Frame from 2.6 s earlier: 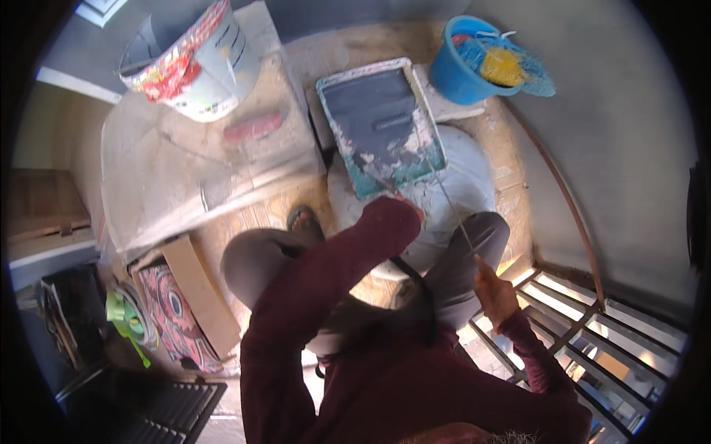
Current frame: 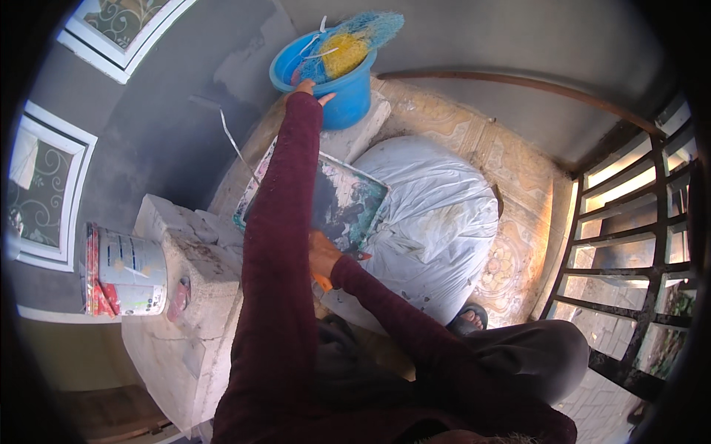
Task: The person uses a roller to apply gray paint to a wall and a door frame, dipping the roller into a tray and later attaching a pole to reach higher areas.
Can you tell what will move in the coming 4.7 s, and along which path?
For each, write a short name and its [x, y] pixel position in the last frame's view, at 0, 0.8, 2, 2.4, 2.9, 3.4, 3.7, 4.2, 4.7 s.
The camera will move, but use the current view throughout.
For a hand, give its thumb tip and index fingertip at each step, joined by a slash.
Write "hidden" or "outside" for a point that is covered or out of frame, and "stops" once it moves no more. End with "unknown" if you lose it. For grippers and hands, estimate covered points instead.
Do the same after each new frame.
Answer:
long paint roller with orange handle: [243, 163] [250, 176] [245, 192] [236, 202] [248, 193] [243, 145] [262, 119] [289, 84] [308, 93]
blue bucket holding a broom head: [329, 78] [439, 85] [474, 95] [532, 156] [523, 154] stops
green paint tray: [322, 202] [322, 202] [322, 202] [322, 202] [322, 202] [322, 202] [322, 202] [322, 202] [306, 210]
left hand: [305, 77]/[310, 80] [420, 100]/[411, 101] [450, 110]/[445, 113] [509, 159]/[505, 157] [557, 191]/[551, 171] [422, 385]/[440, 373] [361, 344]/[348, 329] [318, 283]/[289, 239] [300, 280]/[293, 262]
right hand: [295, 253]/[289, 241] [308, 269]/[302, 257] [300, 282]/[298, 262] [272, 275]/[270, 262] [278, 256]/[279, 237] [272, 206]/[276, 181] [272, 163]/[283, 143] [307, 119]/[314, 122] [328, 121]/[342, 130]

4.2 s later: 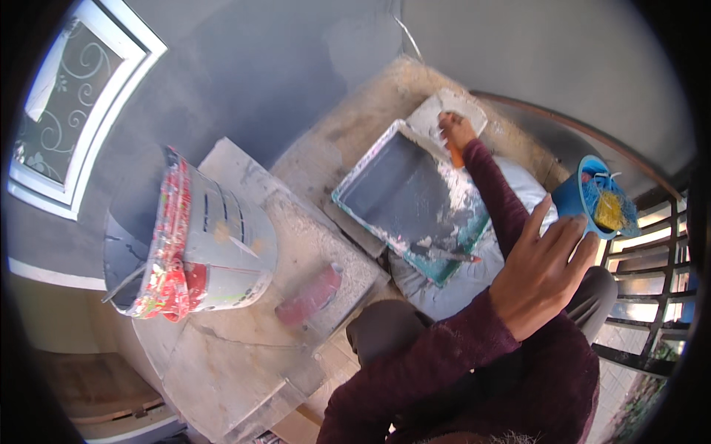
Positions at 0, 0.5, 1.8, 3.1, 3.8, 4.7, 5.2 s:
long paint roller with orange handle: [427, 75] [454, 93] [481, 96] [399, 85] [386, 83] [363, 110] [351, 127]
green paint tray: [413, 202] [411, 202] [490, 236] [486, 218] stops
small paint brush: [447, 254] [447, 254] [517, 291] [532, 295] stops
left hand: [580, 264]/[589, 231] [424, 272]/[408, 253] [484, 292]/[478, 271] [550, 170]/[551, 145] [549, 182]/[552, 151] [561, 190]/[563, 166] [573, 206]/[576, 179]
right hand: [438, 116]/[439, 120] [466, 126]/[473, 138] [499, 138]/[496, 122] [398, 116]/[404, 108] [384, 120]/[390, 112] [363, 153]/[371, 142] [359, 175]/[365, 162]

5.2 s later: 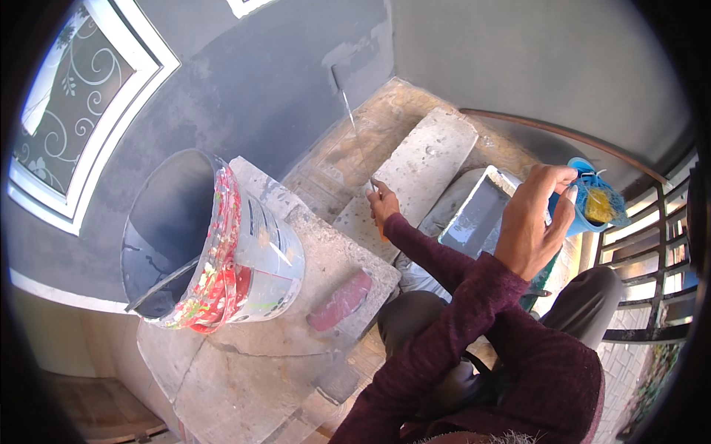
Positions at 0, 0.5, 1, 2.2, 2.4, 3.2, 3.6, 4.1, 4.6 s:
long paint roller with orange handle: [359, 147] [355, 149] [357, 144] [398, 94] [403, 94] [389, 100] [397, 91] [402, 84] [389, 99]
left hand: [569, 196]/[569, 174] [569, 196]/[568, 175] [569, 197]/[570, 173] [544, 166]/[545, 143] [539, 172]/[539, 146] [547, 183]/[550, 154] [541, 178]/[543, 151] [542, 172]/[544, 148] [553, 179]/[555, 154]
right hand: [368, 192]/[372, 180] [368, 200]/[371, 187] [362, 190]/[367, 178] [397, 121]/[403, 115] [401, 118]/[406, 112] [391, 135]/[395, 129] [398, 116]/[402, 110] [402, 109]/[406, 103] [393, 138]/[397, 130]

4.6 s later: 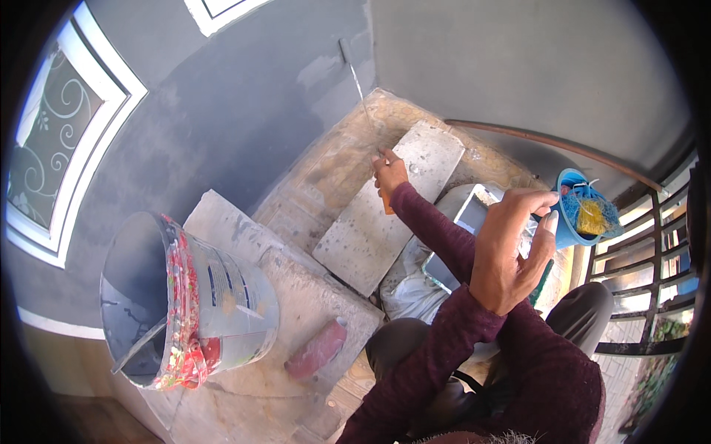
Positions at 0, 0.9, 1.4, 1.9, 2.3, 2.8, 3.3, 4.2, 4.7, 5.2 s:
long paint roller with orange handle: [368, 118] [390, 81] [363, 110] [366, 111] [379, 92] [388, 73] [386, 74] [396, 53] [379, 80] [362, 108]
left hand: [545, 222]/[550, 194] [534, 212]/[537, 187] [544, 218]/[548, 192] [548, 227]/[554, 200] [550, 225]/[556, 200] [533, 216]/[538, 192] [541, 214]/[542, 194] [535, 210]/[538, 191] [538, 215]/[540, 195] [538, 220]/[540, 196]
right hand: [373, 160]/[377, 150] [393, 107]/[395, 102] [371, 149]/[374, 138] [378, 155]/[381, 143] [384, 122]/[387, 117] [391, 96]/[394, 94] [394, 101]/[395, 99] [402, 73]/[402, 73] [390, 111]/[392, 105] [377, 154]/[379, 142]

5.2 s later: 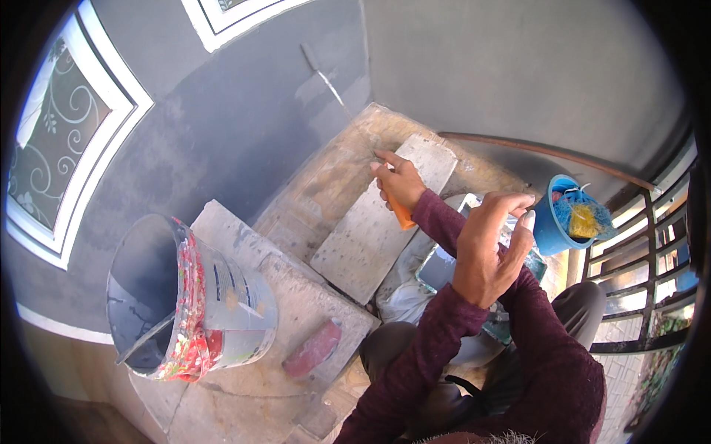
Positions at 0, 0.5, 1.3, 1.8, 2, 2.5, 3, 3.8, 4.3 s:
long paint roller with orange handle: [354, 123] [364, 115] [361, 131] [351, 139] [339, 151] [333, 167] [324, 182] [328, 167] [353, 152]
left hand: [517, 220]/[518, 198] [515, 222]/[518, 199] [529, 226]/[532, 202] [521, 228]/[524, 202] [519, 229]/[522, 202] [529, 231]/[529, 207] [524, 229]/[524, 207] [532, 233]/[533, 210] [524, 232]/[527, 208]
right hand: [368, 167]/[370, 156] [370, 148]/[372, 140] [380, 166]/[383, 159] [354, 177]/[361, 163] [347, 192]/[354, 175] [341, 218]/[347, 199] [342, 237]/[348, 217] [345, 217]/[349, 192] [354, 198]/[359, 179]

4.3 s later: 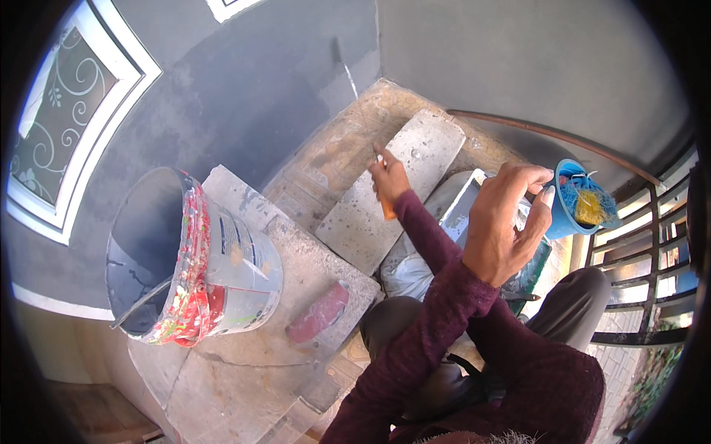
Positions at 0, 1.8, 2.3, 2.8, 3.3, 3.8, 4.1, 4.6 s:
long paint roller with orange handle: [363, 119] [361, 139] [372, 97] [352, 128] [380, 102] [380, 104] [373, 109] [359, 129]
right hand: [364, 165]/[368, 146] [373, 189]/[378, 167] [368, 125]/[375, 113] [356, 170]/[361, 154] [376, 133]/[383, 120] [375, 135]/[382, 121] [370, 148]/[377, 129] [357, 172]/[363, 150]

